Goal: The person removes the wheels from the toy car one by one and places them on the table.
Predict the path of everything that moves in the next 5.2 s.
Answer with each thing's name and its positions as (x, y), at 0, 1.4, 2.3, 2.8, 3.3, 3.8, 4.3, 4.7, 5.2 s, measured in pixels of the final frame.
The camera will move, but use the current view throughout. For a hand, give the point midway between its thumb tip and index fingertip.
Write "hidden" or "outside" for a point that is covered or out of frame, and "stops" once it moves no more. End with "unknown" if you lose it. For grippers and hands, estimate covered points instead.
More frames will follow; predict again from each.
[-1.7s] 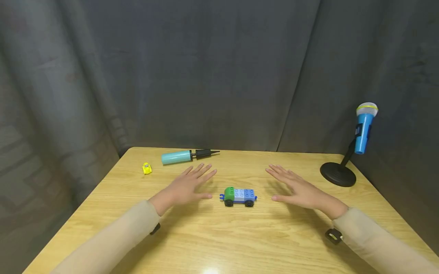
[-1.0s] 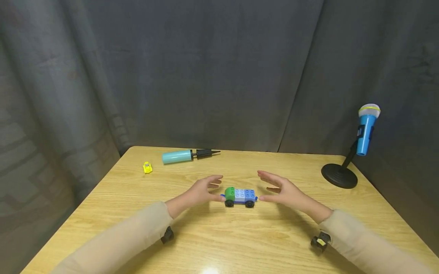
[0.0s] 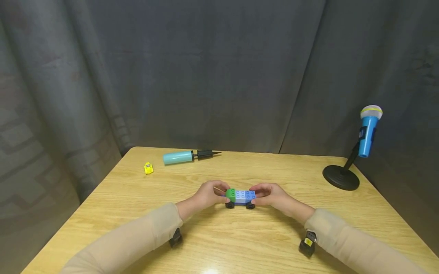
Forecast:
blue and green toy block car: (240, 197) (234, 180) (230, 180) (225, 177) stops
black toy wheel: (250, 205) (245, 188) (241, 184) (235, 176) stops
black toy wheel: (230, 205) (223, 192) (220, 193) (217, 191) stops
left hand: (232, 197) (239, 183) (236, 183) (231, 177) (229, 178) stops
right hand: (254, 197) (248, 179) (242, 174) (242, 180) (237, 181) stops

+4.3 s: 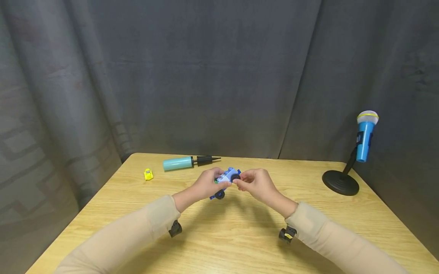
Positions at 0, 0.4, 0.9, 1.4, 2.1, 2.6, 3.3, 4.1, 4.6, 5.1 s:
blue and green toy block car: (226, 180) (225, 181) (222, 181) (218, 180) (217, 184) (217, 185) (216, 185) (218, 185) (221, 184) (221, 182)
black toy wheel: (235, 178) (235, 178) (232, 179) (235, 175) (258, 172) (270, 174) (282, 180) stops
black toy wheel: (219, 195) (220, 195) (217, 195) (212, 195) (210, 199) (210, 200) (209, 200) (211, 200) (214, 199) (215, 195)
left hand: (231, 180) (230, 180) (227, 181) (222, 181) (222, 186) (222, 187) (221, 187) (222, 186) (226, 184) (225, 182)
right hand: (238, 184) (238, 184) (235, 185) (240, 182) (264, 175) (277, 174) (289, 181) (289, 181) (288, 169) (270, 171)

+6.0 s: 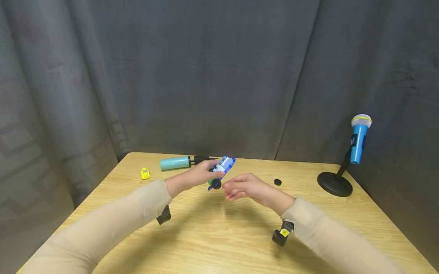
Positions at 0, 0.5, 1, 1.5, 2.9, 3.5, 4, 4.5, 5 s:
blue and green toy block car: (221, 170) (224, 172) (225, 172) (224, 172) (217, 180) stops
black toy wheel: (216, 184) (220, 186) (220, 186) (220, 186) (244, 178) (255, 170) (261, 173) (264, 178) (263, 180)
left hand: (225, 171) (228, 173) (229, 173) (228, 173) (221, 179) stops
right hand: (226, 191) (218, 194) (219, 194) (220, 196) (247, 182) (260, 171) (264, 173) (267, 176) (267, 178)

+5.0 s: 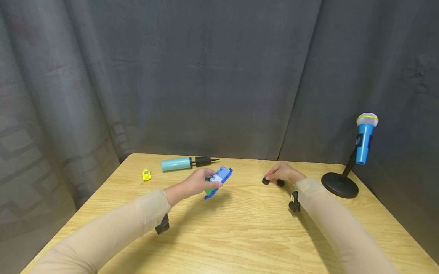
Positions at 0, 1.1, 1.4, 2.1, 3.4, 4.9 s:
blue and green toy block car: (217, 181) (221, 179) (222, 179) (225, 181) (228, 167) (224, 174)
left hand: (222, 181) (225, 180) (226, 180) (228, 184) (221, 170) (225, 174)
right hand: (269, 180) (269, 166) (256, 166) (235, 173) (243, 164) (235, 178)

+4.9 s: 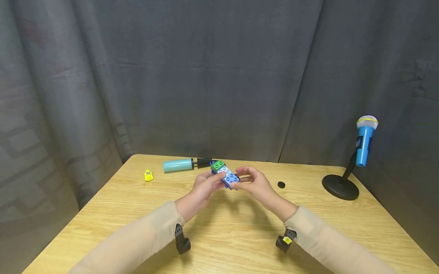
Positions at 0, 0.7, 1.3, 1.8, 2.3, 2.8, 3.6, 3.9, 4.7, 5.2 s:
blue and green toy block car: (225, 174) (230, 184) (229, 188) (227, 183) (226, 185) (225, 181) (226, 181) stops
left hand: (226, 174) (229, 181) (229, 186) (231, 182) (230, 187) (227, 181) (230, 183) (230, 184) (231, 183) (231, 181)
right hand: (236, 179) (237, 166) (237, 174) (237, 172) (236, 174) (241, 178) stops

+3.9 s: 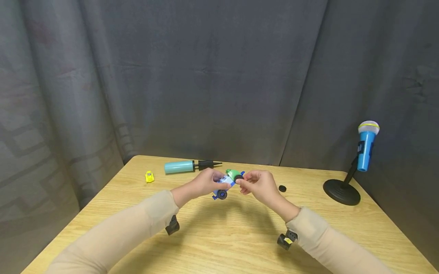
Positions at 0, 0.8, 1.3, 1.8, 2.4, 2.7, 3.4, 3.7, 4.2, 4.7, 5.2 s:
black toy wheel: (239, 179) (239, 178) (240, 176) (239, 176) (238, 177) (243, 176) (249, 173) (252, 177) (250, 183) stops
right hand: (241, 185) (242, 184) (241, 183) (239, 183) (241, 184) (246, 182) (254, 174) (255, 176) (254, 182) (253, 183) (255, 177)

